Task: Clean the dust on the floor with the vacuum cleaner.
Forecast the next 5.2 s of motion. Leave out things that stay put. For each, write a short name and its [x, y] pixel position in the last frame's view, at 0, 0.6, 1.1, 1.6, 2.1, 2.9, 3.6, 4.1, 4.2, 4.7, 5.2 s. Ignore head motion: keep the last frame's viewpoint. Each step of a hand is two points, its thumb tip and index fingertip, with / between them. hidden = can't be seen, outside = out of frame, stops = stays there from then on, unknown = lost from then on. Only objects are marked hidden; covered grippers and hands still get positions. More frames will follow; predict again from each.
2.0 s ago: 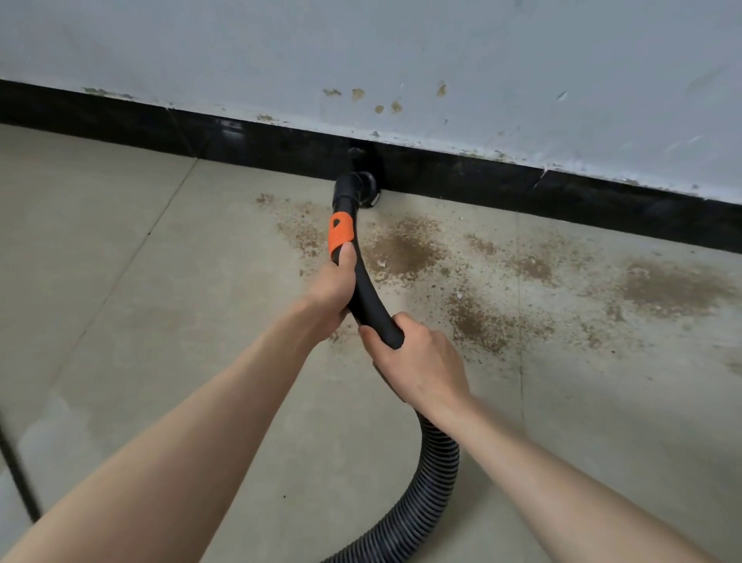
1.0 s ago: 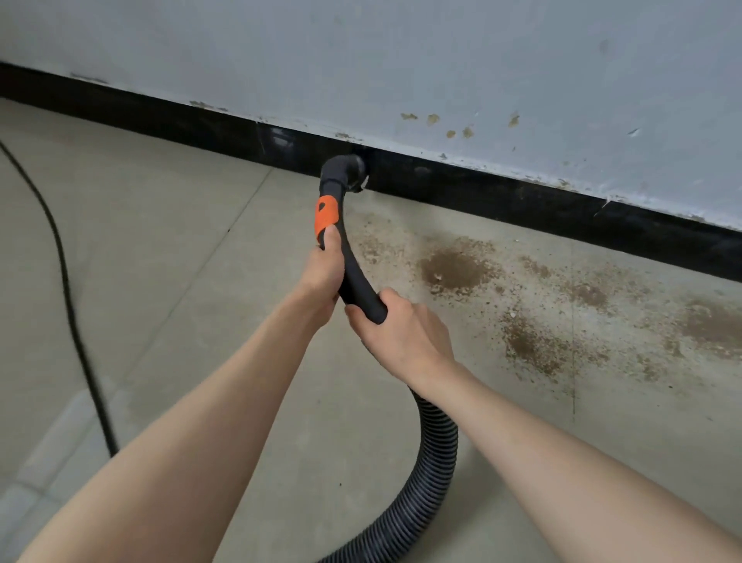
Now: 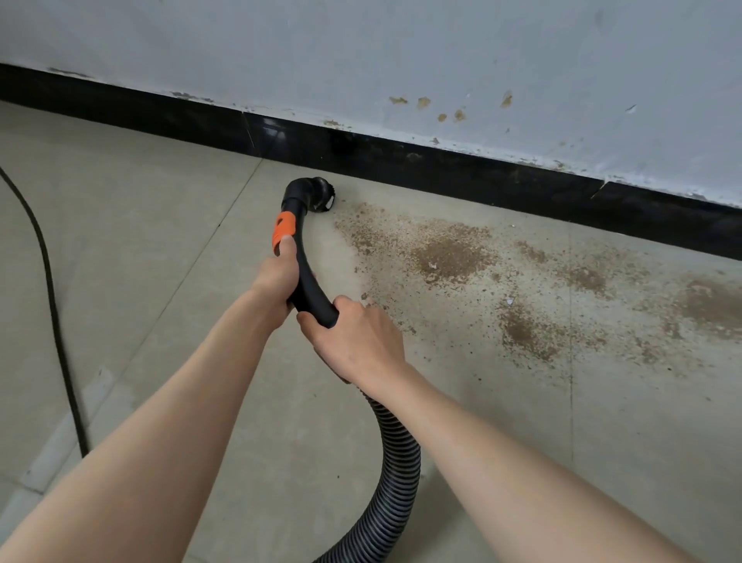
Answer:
black vacuum hose with orange-collared handle and brush nozzle: [308, 290] [382, 319] [460, 332] [433, 311] [304, 277] [352, 341] [420, 367] [475, 367] [483, 359] [419, 318] [309, 344]
left hand: [288, 234]/[300, 263] [370, 250]/[371, 279] [455, 261]/[452, 293] [420, 241]/[419, 271] [285, 223]/[290, 245] [330, 276]/[338, 301] [416, 288]/[415, 317] [480, 290]/[476, 325] [491, 281]/[486, 317] [419, 248]/[409, 278] [300, 281]/[305, 306]
right hand: [299, 308]/[331, 327] [373, 337]/[396, 362] [452, 347]/[471, 376] [426, 326]/[444, 351] [298, 297]/[326, 314] [351, 369]/[392, 389] [412, 388]/[446, 422] [466, 386]/[491, 425] [475, 375]/[497, 412] [411, 333]/[437, 363] [309, 372]/[338, 385]

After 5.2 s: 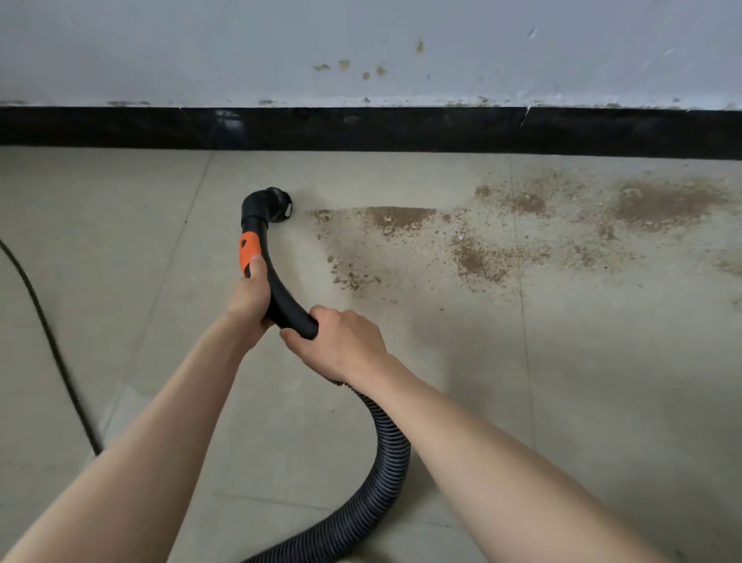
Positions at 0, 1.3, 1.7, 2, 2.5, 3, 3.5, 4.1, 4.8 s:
black vacuum hose with orange-collared handle and brush nozzle: [282, 305] [385, 334] [395, 329] [421, 322] [459, 288] [456, 285] [318, 314] [328, 361] [382, 365]
left hand: [263, 254]/[274, 276] [375, 266]/[385, 298] [387, 262]/[398, 294] [412, 252]/[421, 287] [448, 225]/[451, 256] [446, 220]/[444, 254] [300, 253]/[308, 276] [297, 297]/[313, 321] [360, 298]/[377, 326]
right hand: [282, 326]/[312, 333] [382, 358]/[406, 376] [393, 350]/[418, 366] [417, 338]/[440, 358] [456, 305]/[476, 328] [456, 305]/[476, 325] [319, 338]/[345, 350] [329, 388]/[371, 403] [383, 397]/[418, 418]

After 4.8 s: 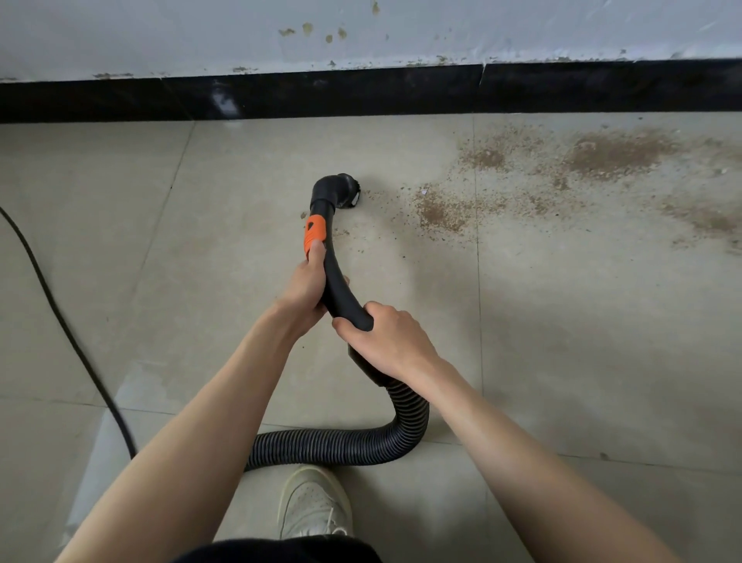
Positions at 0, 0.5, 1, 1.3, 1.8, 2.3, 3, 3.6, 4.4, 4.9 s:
black vacuum hose with orange-collared handle and brush nozzle: [337, 294] [367, 287] [392, 274] [413, 258] [390, 253] [285, 302] [262, 307] [271, 317] [354, 292] [413, 285]
left hand: [319, 238]/[336, 264] [361, 230]/[374, 256] [386, 215]/[398, 249] [411, 198]/[419, 236] [385, 187]/[394, 221] [258, 240]/[276, 264] [246, 226]/[257, 258] [266, 241]/[277, 277] [365, 215]/[367, 251] [424, 208]/[425, 248]
right hand: [335, 316]/[366, 334] [357, 310]/[377, 326] [382, 293]/[402, 308] [403, 274]/[423, 288] [383, 269]/[409, 290] [290, 326]/[329, 338] [252, 334]/[276, 343] [258, 345]/[288, 354] [337, 315]/[356, 329] [400, 305]/[418, 319]

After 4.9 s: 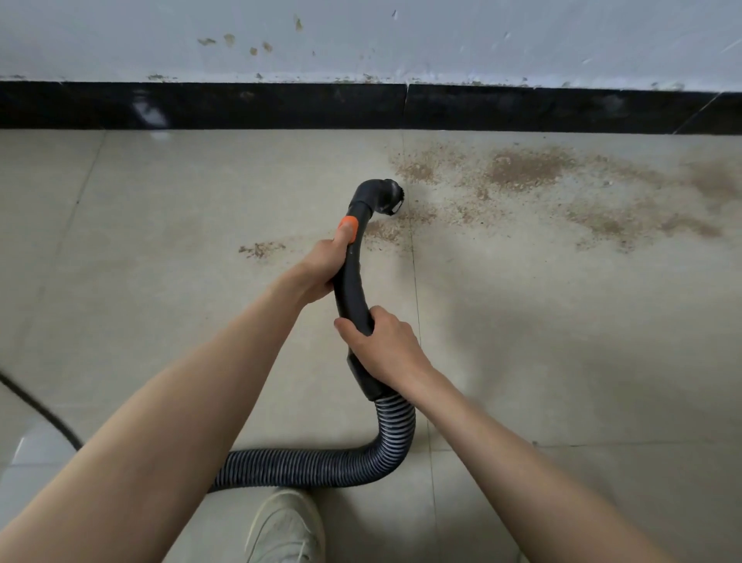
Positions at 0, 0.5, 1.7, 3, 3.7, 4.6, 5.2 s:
black vacuum hose with orange-collared handle and brush nozzle: [350, 296] [362, 193] [297, 173] [282, 446] [224, 479] [242, 393] [280, 400]
left hand: [357, 219]/[361, 258] [395, 80]/[386, 123] [317, 134]/[329, 133] [307, 405]/[291, 434] [220, 429]/[228, 455] [240, 332]/[246, 364] [292, 353]/[289, 384]
right hand: [336, 316]/[357, 330] [329, 232]/[356, 236] [366, 182]/[348, 188] [299, 348]/[308, 356] [192, 368]/[211, 373] [231, 287]/[246, 290] [294, 303]/[306, 310]

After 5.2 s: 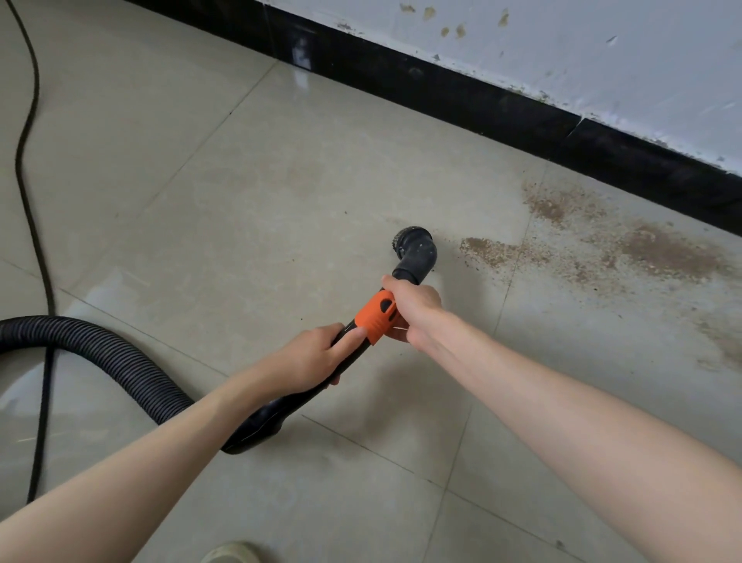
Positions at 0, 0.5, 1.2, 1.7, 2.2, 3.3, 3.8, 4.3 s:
black vacuum hose with orange-collared handle and brush nozzle: [330, 367] [297, 341] [324, 316] [357, 185] [375, 144] [423, 305] [423, 354] [376, 330]
left hand: [363, 329]/[345, 356] [328, 289]/[316, 320] [356, 271]/[340, 305] [342, 60]/[374, 130] [373, 34]/[392, 89] [415, 240]/[408, 256] [413, 284]/[415, 311] [362, 267]/[362, 282]
right hand: [380, 283]/[388, 295] [340, 245]/[349, 256] [387, 223]/[381, 240] [349, 260]/[341, 254] [341, 231]/[358, 218] [433, 376]/[469, 350] [411, 391]/[442, 391] [373, 365]/[403, 360]

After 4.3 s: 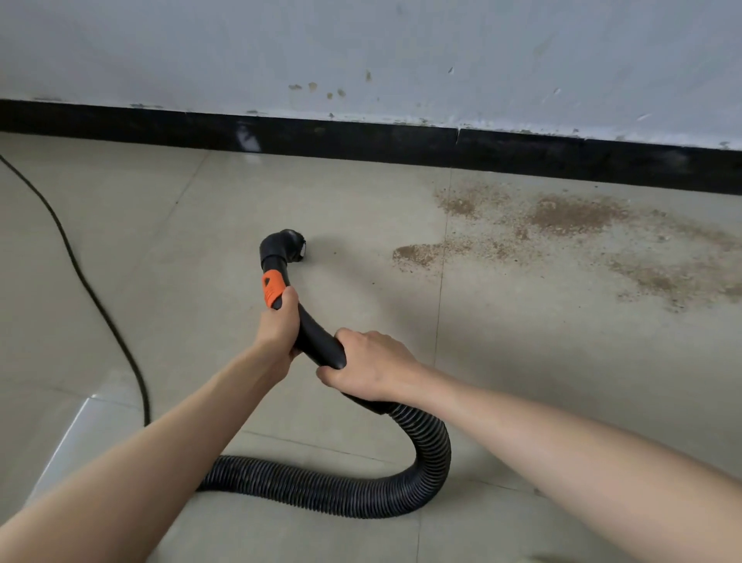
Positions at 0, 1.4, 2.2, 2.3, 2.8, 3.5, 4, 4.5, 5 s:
black vacuum hose with orange-collared handle and brush nozzle: [317, 341] [399, 337] [401, 308] [378, 325] [381, 378] [427, 368] [380, 442] [433, 407] [457, 371]
left hand: [296, 294]/[301, 306] [392, 283]/[390, 301] [391, 251]/[390, 272] [366, 270]/[368, 290] [371, 317]/[373, 338] [409, 305]/[409, 326] [346, 370]/[354, 390] [421, 346]/[426, 368] [447, 324]/[446, 342]
right hand: [316, 369]/[340, 358] [390, 353]/[419, 369] [394, 323]/[424, 340] [372, 343]/[403, 357] [371, 399]/[406, 413] [421, 390]/[453, 410] [374, 479]/[413, 483] [419, 421]/[445, 449] [445, 384]/[474, 419]

